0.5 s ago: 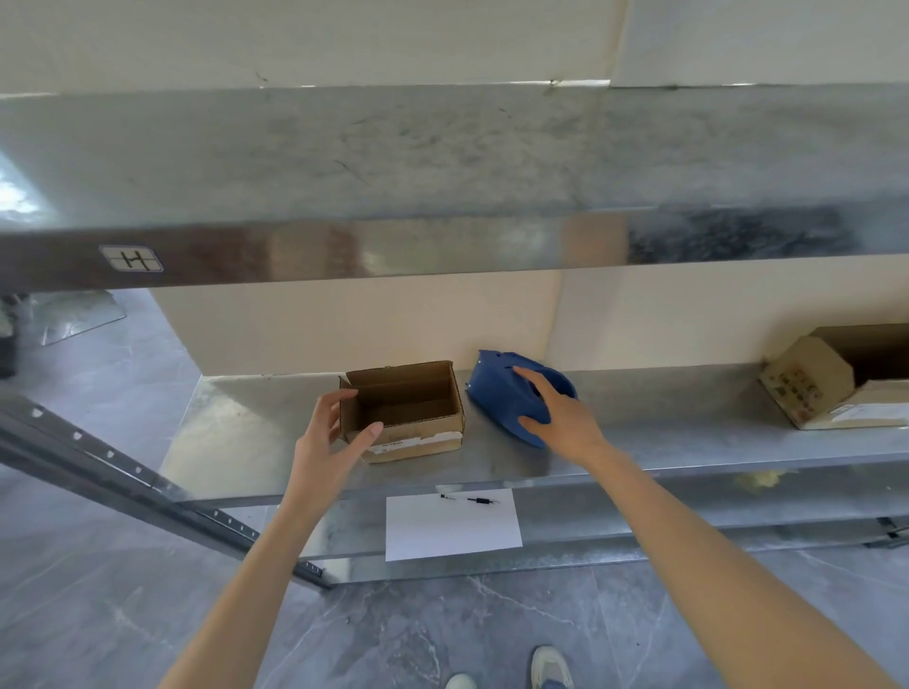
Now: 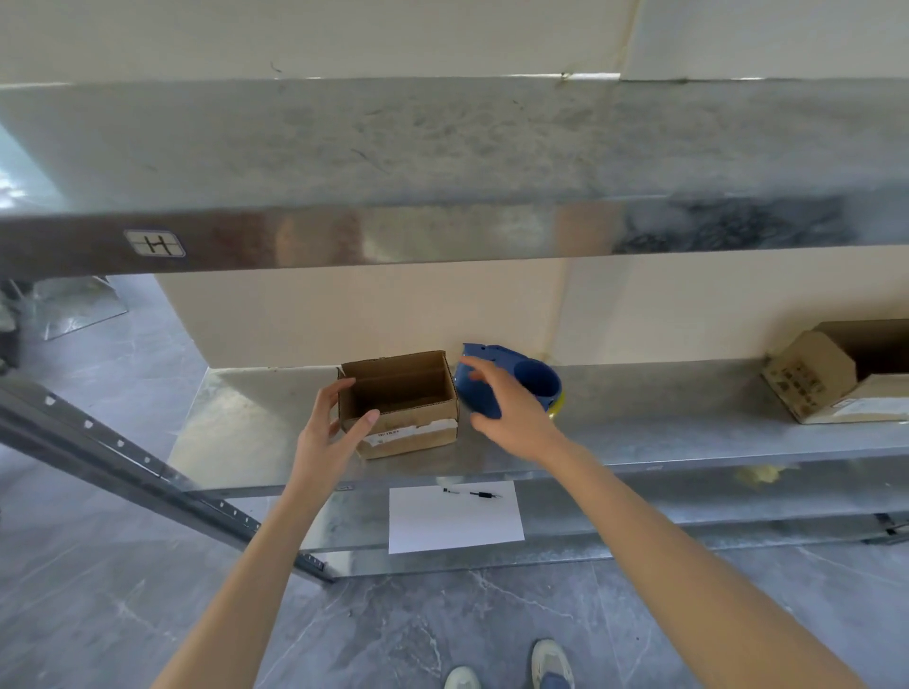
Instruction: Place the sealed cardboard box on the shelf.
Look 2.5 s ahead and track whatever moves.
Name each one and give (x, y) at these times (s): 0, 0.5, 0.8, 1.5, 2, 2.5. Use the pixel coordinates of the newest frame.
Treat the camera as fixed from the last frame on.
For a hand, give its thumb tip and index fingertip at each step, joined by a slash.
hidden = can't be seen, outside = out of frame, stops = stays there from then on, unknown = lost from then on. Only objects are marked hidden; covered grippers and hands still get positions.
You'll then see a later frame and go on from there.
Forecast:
small open cardboard box: (399, 403) (402, 374) (453, 362) (753, 362) (733, 369) (741, 367)
left hand: (376, 411)/(358, 380) (376, 403)/(337, 353) (433, 403)/(387, 342) (741, 383)/(689, 327) (731, 377)/(687, 339) (737, 368)/(694, 338)
right hand: (472, 415)/(461, 359) (447, 404)/(451, 341) (502, 390)/(511, 335) (817, 367)/(822, 338) (790, 369)/(786, 348) (801, 362)/(788, 340)

